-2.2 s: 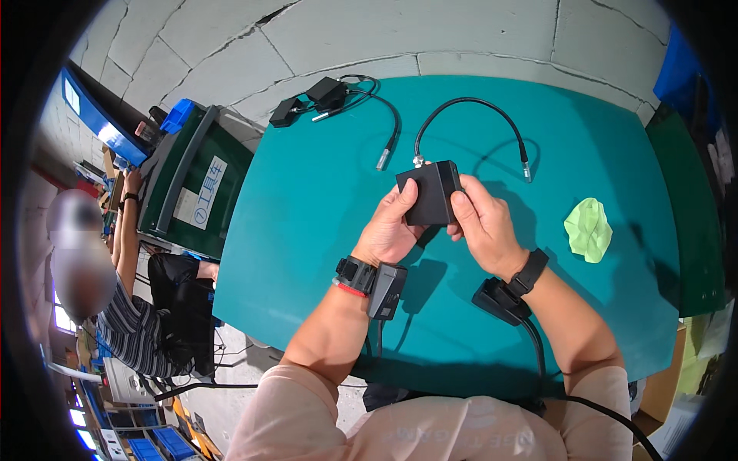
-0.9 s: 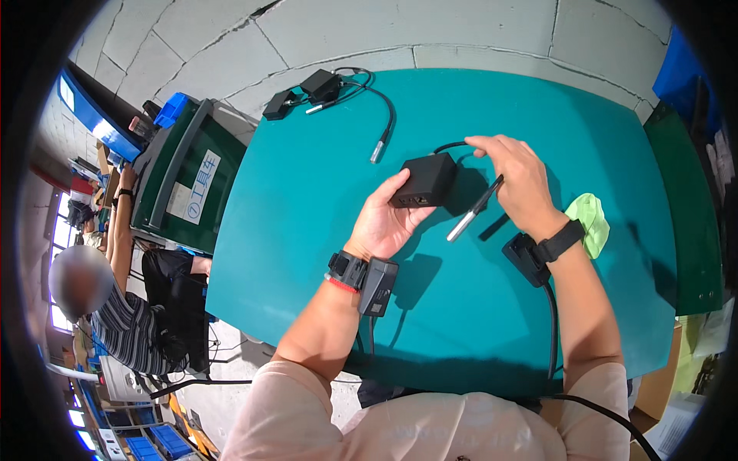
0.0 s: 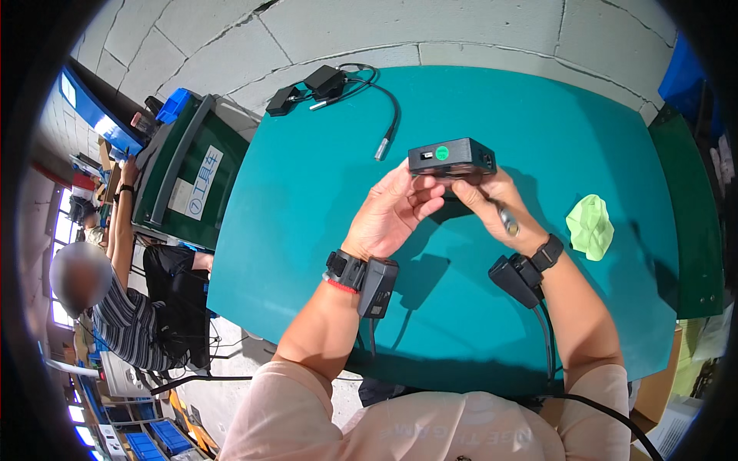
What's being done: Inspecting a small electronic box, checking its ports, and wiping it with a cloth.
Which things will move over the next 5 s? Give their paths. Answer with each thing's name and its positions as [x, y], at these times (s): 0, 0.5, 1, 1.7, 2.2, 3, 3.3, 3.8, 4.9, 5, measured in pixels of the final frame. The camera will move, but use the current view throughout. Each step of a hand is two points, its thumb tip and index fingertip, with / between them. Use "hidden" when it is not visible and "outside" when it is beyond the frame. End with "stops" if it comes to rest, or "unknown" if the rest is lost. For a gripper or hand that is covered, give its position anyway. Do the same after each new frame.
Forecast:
black electronic box with cable: [452, 158] [450, 161] [447, 168] [439, 174] [435, 177] [421, 166] [452, 185] [439, 190] [440, 200] [441, 200]
left hand: [400, 171]/[423, 163] [395, 162]/[418, 158] [387, 163]/[416, 173] [383, 172]/[416, 164] [405, 172]/[429, 167] [417, 182]/[412, 148] [422, 197]/[439, 171] [425, 187]/[435, 163] [424, 186]/[431, 170] [420, 187]/[431, 171]
right hand: [458, 185]/[451, 158] [453, 182]/[451, 168] [468, 167]/[458, 190] [450, 197]/[460, 182] [475, 196]/[455, 162] [487, 150]/[471, 163] [476, 164]/[459, 164] [465, 174]/[463, 166] [462, 189]/[464, 190] [464, 192]/[464, 187]

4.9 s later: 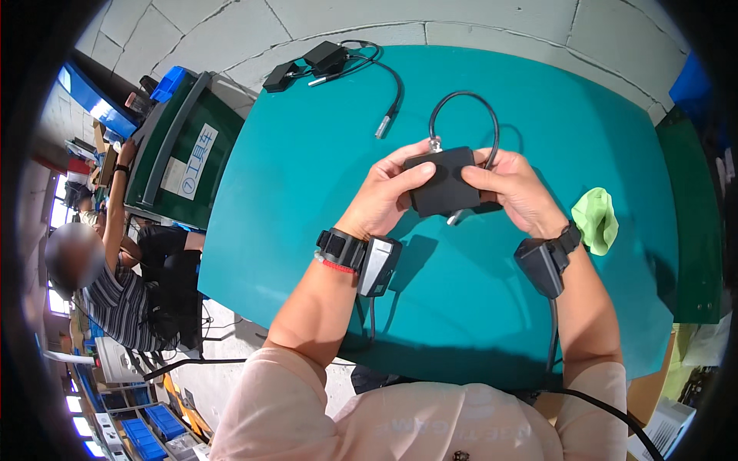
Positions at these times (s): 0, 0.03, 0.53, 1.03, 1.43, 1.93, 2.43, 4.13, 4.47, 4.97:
black electronic box with cable: [442, 181] [443, 181] [446, 180] [455, 164] [439, 176] [463, 171] [684, 397] hidden hidden hidden
left hand: [426, 165]/[433, 150] [422, 166]/[434, 150] [403, 160]/[431, 149] [408, 150]/[428, 141] [401, 143]/[424, 140] [394, 138]/[418, 145] [390, 141]/[408, 137] [391, 148]/[407, 144] [413, 152]/[428, 147] [321, 52]/[326, 55]
right hand: [466, 170]/[467, 172] [468, 173]/[468, 169] [479, 169]/[470, 163] [489, 145]/[471, 157] [469, 163]/[466, 171] [496, 164]/[488, 168] unknown

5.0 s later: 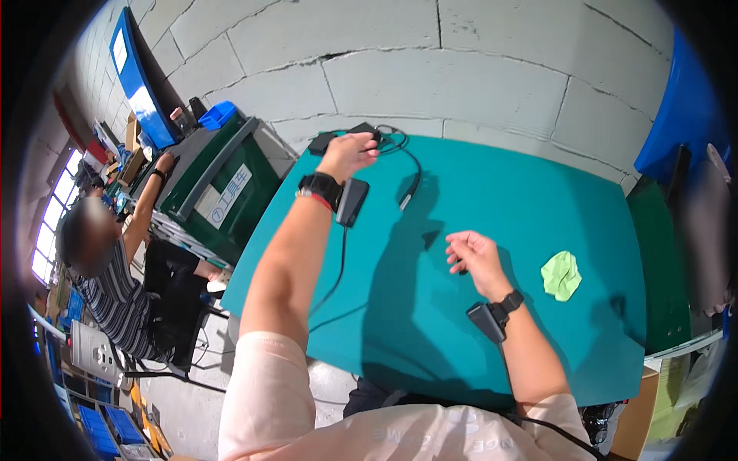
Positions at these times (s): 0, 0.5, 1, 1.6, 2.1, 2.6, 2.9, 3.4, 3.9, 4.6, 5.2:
black electronic box with cable: [361, 130] [363, 135] [400, 171] [481, 237] [473, 248] [468, 247] [456, 239] [438, 238] [457, 233] [452, 227] [433, 220]
left hand: [367, 135]/[370, 138] [375, 149]/[348, 134] [419, 178]/[381, 164] [452, 233]/[465, 224] [448, 251]/[463, 239] [448, 246]/[456, 235] [446, 247]/[453, 233] [416, 212]/[445, 219] [421, 215]/[443, 218] [419, 215]/[437, 223] [404, 209]/[422, 217]
right hand: [454, 244]/[448, 242] [443, 252]/[437, 253] [444, 240]/[438, 241] [490, 239]/[486, 218] [483, 250]/[482, 232] [476, 254]/[477, 234] [460, 255]/[466, 234] [474, 225]/[472, 216] [485, 217]/[473, 212] [482, 221]/[470, 219] [490, 226]/[487, 223]

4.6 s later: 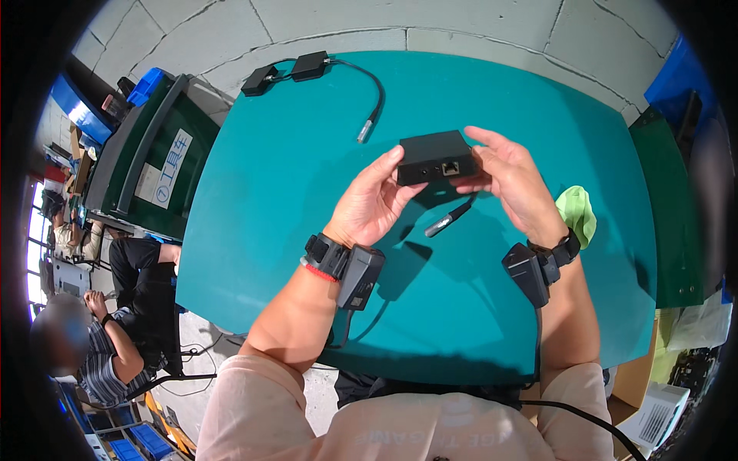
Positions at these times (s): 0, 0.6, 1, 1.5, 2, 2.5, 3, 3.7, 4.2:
black electronic box with cable: [436, 158] [408, 150] [414, 152] [459, 164] [445, 185] [443, 163] [459, 171] [528, 151] [488, 189]
left hand: [387, 145]/[414, 153] [364, 140]/[392, 147] [369, 141]/[391, 146] [405, 156]/[431, 168] [408, 171]/[457, 176] [398, 163]/[449, 157] [420, 192]/[441, 157] [433, 198]/[462, 162] [427, 187]/[457, 174]
right hand: [478, 147]/[459, 144] [494, 155]/[489, 151] [487, 157]/[481, 149] [485, 144]/[486, 149] [482, 149]/[448, 150] [483, 142]/[463, 137] [483, 158]/[468, 138] [541, 133]/[506, 119] [488, 149]/[458, 170]

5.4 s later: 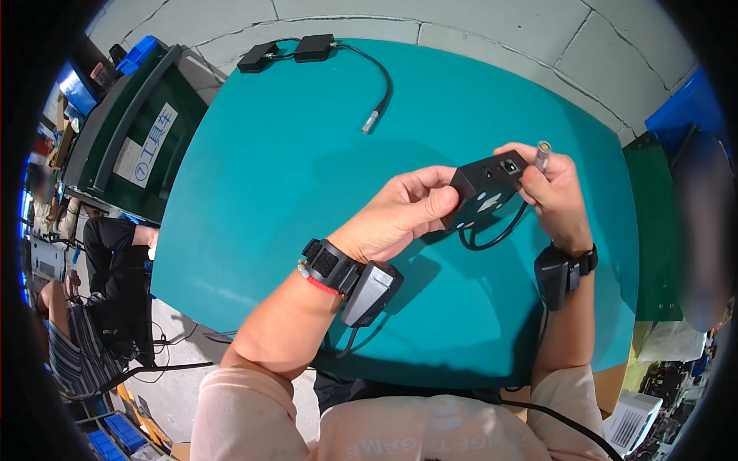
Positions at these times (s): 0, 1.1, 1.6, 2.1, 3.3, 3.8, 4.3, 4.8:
black electronic box with cable: [484, 189] [441, 155] [448, 162] [465, 162] [441, 158] [433, 165] [468, 161] [646, 376]
left hand: [449, 187]/[472, 183] [390, 154]/[426, 154] [435, 180]/[423, 132] [405, 145]/[439, 142] [398, 136]/[430, 134] [395, 136]/[423, 140] [399, 142]/[411, 157] [391, 144]/[400, 150]
right hand: [523, 166]/[495, 158] [513, 177]/[520, 154] [469, 182]/[498, 125] [477, 180]/[488, 138] [483, 160]/[481, 142] [474, 166]/[460, 150] [498, 159]/[490, 150] [648, 391]/[650, 380]

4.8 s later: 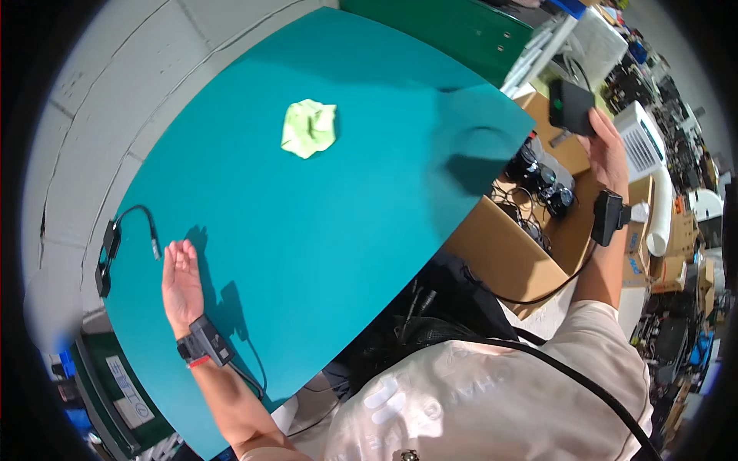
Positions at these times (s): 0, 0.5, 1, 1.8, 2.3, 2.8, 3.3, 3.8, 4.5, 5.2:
black electronic box with cable: [572, 107] [546, 244] [546, 251] hidden hidden hidden hidden hidden hidden hidden
black electronic box with cable: [112, 237] [112, 237] [112, 237] [112, 237] [112, 237] [112, 237] [127, 262] [178, 215] [192, 237] [186, 230]
left hand: [166, 252]/[175, 245] [163, 258]/[171, 249] [164, 259]/[171, 249] [174, 253]/[180, 245] [178, 247]/[184, 239] [172, 251]/[178, 245] [152, 280]/[176, 240] [166, 254]/[145, 234] [154, 262]/[160, 235] [149, 270]/[154, 249]
right hand: [591, 115]/[581, 105] [554, 240]/[557, 233] [550, 252]/[553, 244] [568, 194]/[574, 191] [170, 207]/[152, 209] [170, 233]/[164, 237] [57, 270]/[61, 274] [196, 150]/[197, 160] [205, 177]/[211, 190] [228, 205]/[204, 186]

